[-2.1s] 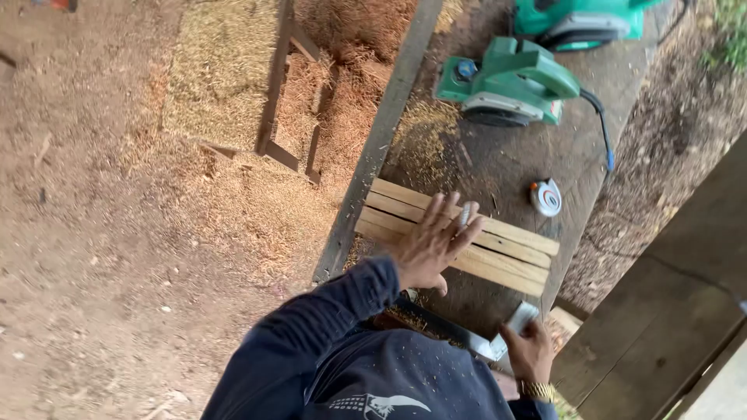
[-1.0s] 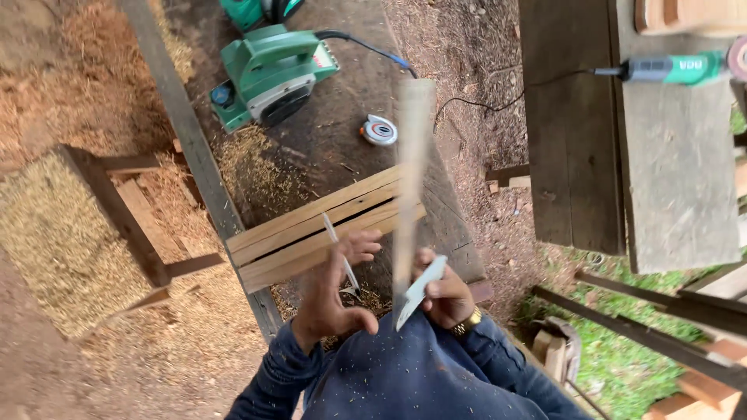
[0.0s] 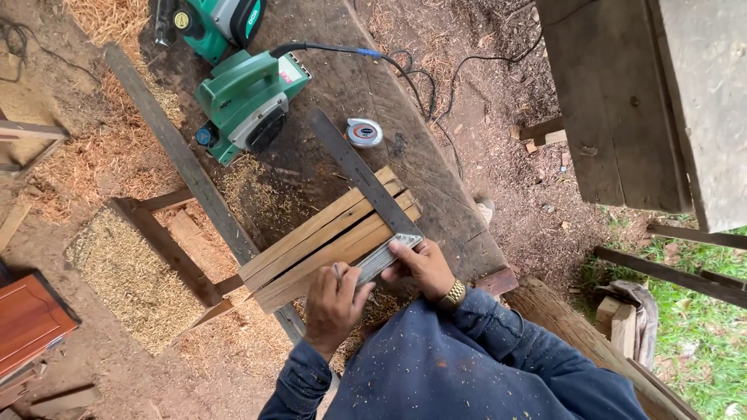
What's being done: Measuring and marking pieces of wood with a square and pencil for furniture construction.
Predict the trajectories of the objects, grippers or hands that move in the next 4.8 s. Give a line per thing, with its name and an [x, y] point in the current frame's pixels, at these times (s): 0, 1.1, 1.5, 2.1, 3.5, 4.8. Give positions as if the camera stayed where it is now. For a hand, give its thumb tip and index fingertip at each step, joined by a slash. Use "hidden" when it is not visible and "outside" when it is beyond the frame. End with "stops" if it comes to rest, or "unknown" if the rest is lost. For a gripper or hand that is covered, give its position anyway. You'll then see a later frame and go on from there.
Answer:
metal try square: [379, 198] [363, 171] [363, 173] [391, 198] [364, 187] [376, 184]
white pencil: [336, 273] [329, 270] [329, 270] [334, 269] [288, 189] [291, 188]
left hand: [372, 287]/[355, 271] [360, 273]/[348, 255] [366, 276]/[348, 256] [359, 280]/[347, 269] [314, 205]/[317, 194] [314, 204]/[316, 200]
right hand: [395, 246]/[389, 253] [371, 270]/[328, 218] [370, 263]/[342, 232] [375, 269]/[363, 262] [354, 274]/[310, 206] [362, 255]/[311, 196]

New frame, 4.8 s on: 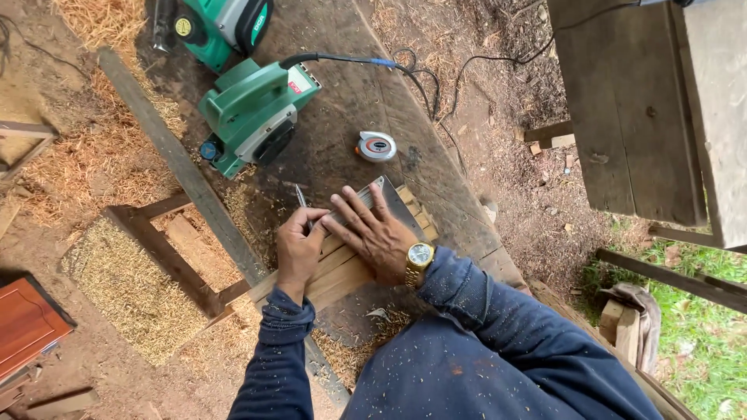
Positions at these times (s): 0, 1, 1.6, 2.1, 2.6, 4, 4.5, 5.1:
metal try square: [391, 198] [391, 199] [381, 206] [386, 200] hidden [385, 189] [383, 188] [406, 225]
white pencil: [302, 203] [285, 210] [308, 277] [290, 278] [401, 188] [411, 221] [406, 212] [398, 195]
left hand: [326, 219]/[328, 214] [311, 217]/[305, 198] [369, 304]/[308, 262] [358, 300]/[300, 251] [425, 251]/[406, 198] [423, 224]/[414, 218] [420, 215]/[409, 210] [412, 201]/[400, 197]
right hand: [377, 272]/[325, 213] [379, 273]/[328, 209] [363, 296]/[312, 237] [365, 283]/[316, 229] [377, 266]/[350, 221] [390, 208]/[357, 196] [384, 214]/[351, 200] [384, 272]/[350, 234]

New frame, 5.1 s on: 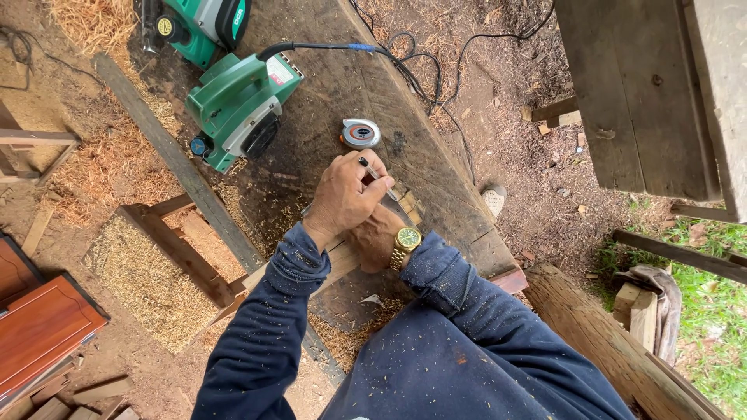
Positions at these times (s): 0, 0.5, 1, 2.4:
metal try square: [394, 207] [390, 200] [382, 193] [361, 187]
white pencil: [376, 175] [366, 165] [355, 153] hidden
left hand: [390, 181]/[379, 177] [380, 167]/[369, 166] [367, 153]/[357, 151] [344, 314]/[343, 328]
right hand: [374, 255]/[338, 218] [375, 257]/[325, 216] [372, 259]/[319, 216] [351, 280]/[292, 216]

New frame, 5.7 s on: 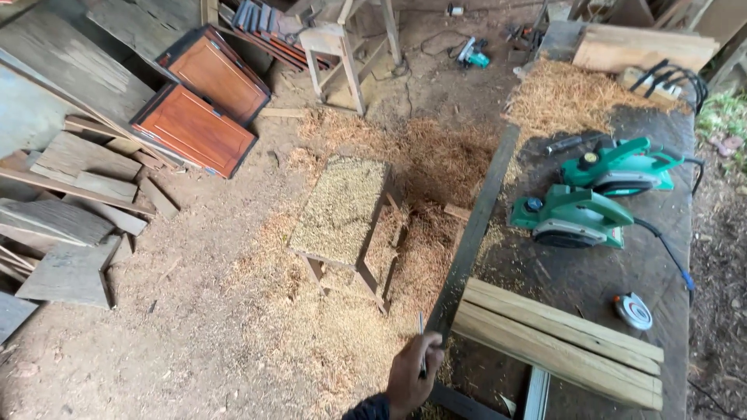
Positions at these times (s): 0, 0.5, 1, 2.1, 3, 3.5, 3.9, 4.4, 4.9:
metal try square: [531, 402] [531, 402] [531, 402] [531, 402] [487, 417] outside outside [590, 393] [605, 392]
white pencil: [421, 341] [437, 322] [454, 315] [447, 306] [523, 289] [489, 324] [461, 352] [497, 370] [540, 391]
stack of short wooden boards: [558, 343] [558, 343] [558, 343] [552, 339] [544, 339] [534, 345] [491, 363] [507, 371] [503, 375]
short wooden board: hidden hidden hidden hidden hidden [536, 337] [494, 352] [508, 361] [508, 364]
left hand: [439, 348]/[437, 337] [460, 329]/[453, 312] [478, 322]/[466, 300] [475, 325]/[462, 300] [499, 345]/[536, 294] [490, 351]/[524, 316] [454, 372]/[474, 352] outside/[516, 384] outside/[543, 402]

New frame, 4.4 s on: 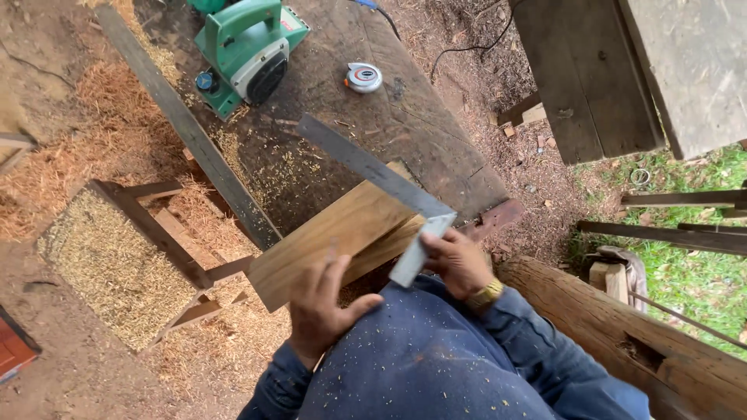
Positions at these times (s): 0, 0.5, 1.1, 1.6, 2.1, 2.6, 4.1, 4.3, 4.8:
metal try square: [391, 183] [397, 175] [394, 148] [397, 142] [398, 131] [382, 123] [381, 116] [370, 110] [394, 138]
white pencil: [330, 253] [359, 236] [354, 234] [354, 231] [337, 200] [422, 163] [425, 160] [412, 140] [324, 174]
left hand: [373, 301]/[339, 258] [382, 270]/[366, 242] [380, 260]/[366, 240] [381, 260]/[364, 240] [352, 213]/[352, 195] [435, 164]/[429, 169] [437, 164]/[427, 169] [424, 151]/[413, 156] [353, 185]/[341, 167]
right hand: [431, 233]/[426, 230] [403, 232]/[401, 230] [382, 253]/[348, 201] [396, 247]/[357, 182] [400, 245]/[359, 181] [395, 240]/[362, 188] [391, 237]/[355, 184] [394, 244]/[359, 192] [387, 235]/[361, 210]

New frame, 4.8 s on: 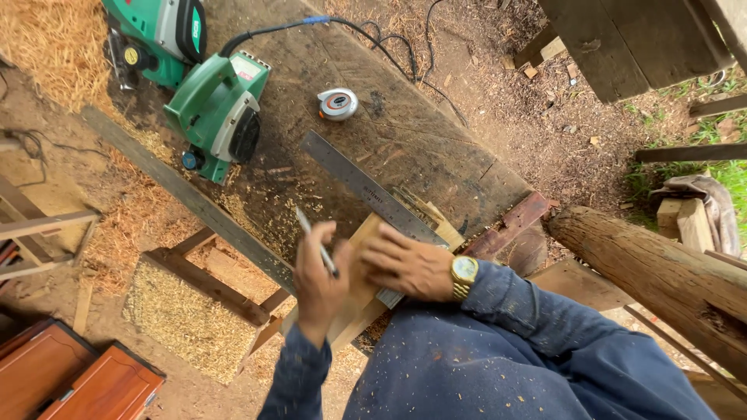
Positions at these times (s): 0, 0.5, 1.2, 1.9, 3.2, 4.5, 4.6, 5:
metal try square: [373, 195] [377, 216] [386, 204] [375, 196] [373, 191] [346, 163] [334, 154] [386, 198]
white pencil: [316, 241] [248, 261] [312, 284] [341, 278] [323, 290] [392, 173] [378, 161] [316, 268]
short wooden board: [354, 259] [289, 252] [289, 237] stops
left hand: [349, 245]/[332, 226] [311, 277]/[268, 251] [371, 306]/[332, 280] [389, 301]/[359, 279] [352, 275]/[356, 254] [405, 179]/[396, 184] [389, 168]/[381, 172] [371, 283]/[328, 248]
right hand: [398, 281]/[364, 266] [401, 309]/[383, 303] [397, 285]/[361, 288] [412, 285]/[350, 252] [416, 281]/[353, 247] [414, 279]/[360, 245] [411, 279]/[355, 245] [404, 285]/[386, 278]

